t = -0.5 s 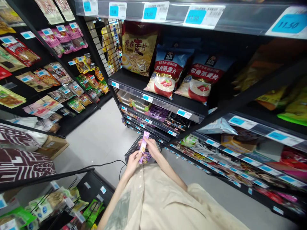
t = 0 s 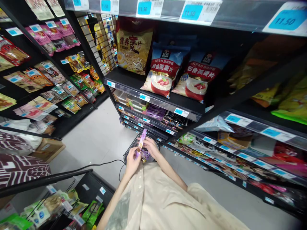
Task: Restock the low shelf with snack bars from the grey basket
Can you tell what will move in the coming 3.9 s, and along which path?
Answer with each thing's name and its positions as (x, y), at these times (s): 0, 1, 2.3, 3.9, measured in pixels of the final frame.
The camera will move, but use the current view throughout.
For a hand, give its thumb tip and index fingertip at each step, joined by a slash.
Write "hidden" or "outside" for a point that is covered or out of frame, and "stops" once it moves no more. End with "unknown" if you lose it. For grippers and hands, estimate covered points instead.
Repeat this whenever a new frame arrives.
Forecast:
purple snack bar: (141, 143) (140, 148) (139, 148) (152, 115)
left hand: (141, 154)/(140, 148) (139, 153)/(141, 153) (138, 153)/(135, 152) (144, 169)/(144, 167)
right hand: (142, 140)/(140, 138) (139, 147)/(140, 144) (143, 150)/(136, 147) (154, 114)/(156, 114)

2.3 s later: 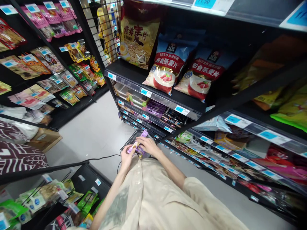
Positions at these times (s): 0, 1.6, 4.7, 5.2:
purple snack bar: (137, 143) (152, 111) hidden hidden
left hand: (135, 148)/(133, 146) (141, 163)/(140, 161) unknown
right hand: (140, 145)/(134, 141) (154, 111)/(155, 111) (138, 153)/(139, 152) unknown

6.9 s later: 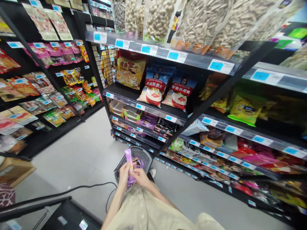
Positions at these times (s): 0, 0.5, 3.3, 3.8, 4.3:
purple snack bar: (130, 164) (142, 158) hidden hidden hidden
left hand: (131, 161)/(133, 161) (138, 169)/(137, 166) (146, 180)/(147, 180) unknown
right hand: (130, 172)/(133, 178) (140, 162)/(141, 171) (154, 179)/(156, 183) unknown

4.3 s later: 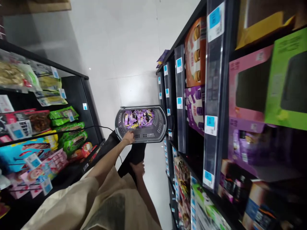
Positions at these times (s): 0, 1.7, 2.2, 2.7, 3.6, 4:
purple snack bar: hidden (131, 152) (124, 211) outside outside outside
left hand: (134, 138)/(134, 137) (119, 164)/(132, 163) (112, 202)/(123, 195) outside/(139, 222) outside/(127, 189) outside
right hand: (131, 163)/(144, 162) (138, 159)/(132, 151) outside/(136, 198) outside outside outside

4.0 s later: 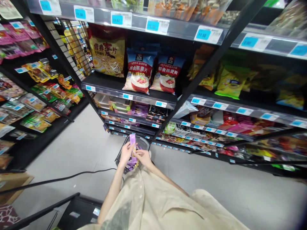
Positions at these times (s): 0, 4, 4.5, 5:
purple snack bar: hidden (137, 159) (148, 153) (145, 156)
left hand: (135, 143)/(135, 142) (138, 155)/(137, 157) (145, 156)/(146, 153) (142, 154)/(138, 151)

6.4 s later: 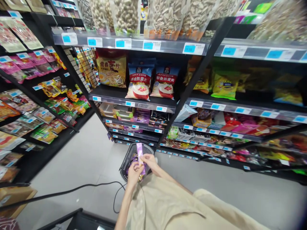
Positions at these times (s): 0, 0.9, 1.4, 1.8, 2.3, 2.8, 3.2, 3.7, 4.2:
purple snack bar: (141, 158) (140, 159) (141, 145) (135, 130) hidden hidden hidden hidden hidden
left hand: (145, 166)/(140, 165) (140, 163)/(139, 165) (141, 166)/(142, 167) (143, 167)/(145, 169) (143, 163)/(144, 165) (139, 176)/(141, 175) (142, 182)/(146, 181) (145, 189)/(148, 187) unknown
right hand: (139, 158)/(141, 159) (140, 162)/(141, 162) (140, 146)/(142, 147) (135, 131)/(136, 131) (138, 131)/(138, 131) (166, 173)/(168, 175) (150, 178)/(150, 178) (147, 174)/(146, 173) (142, 168)/(141, 166)

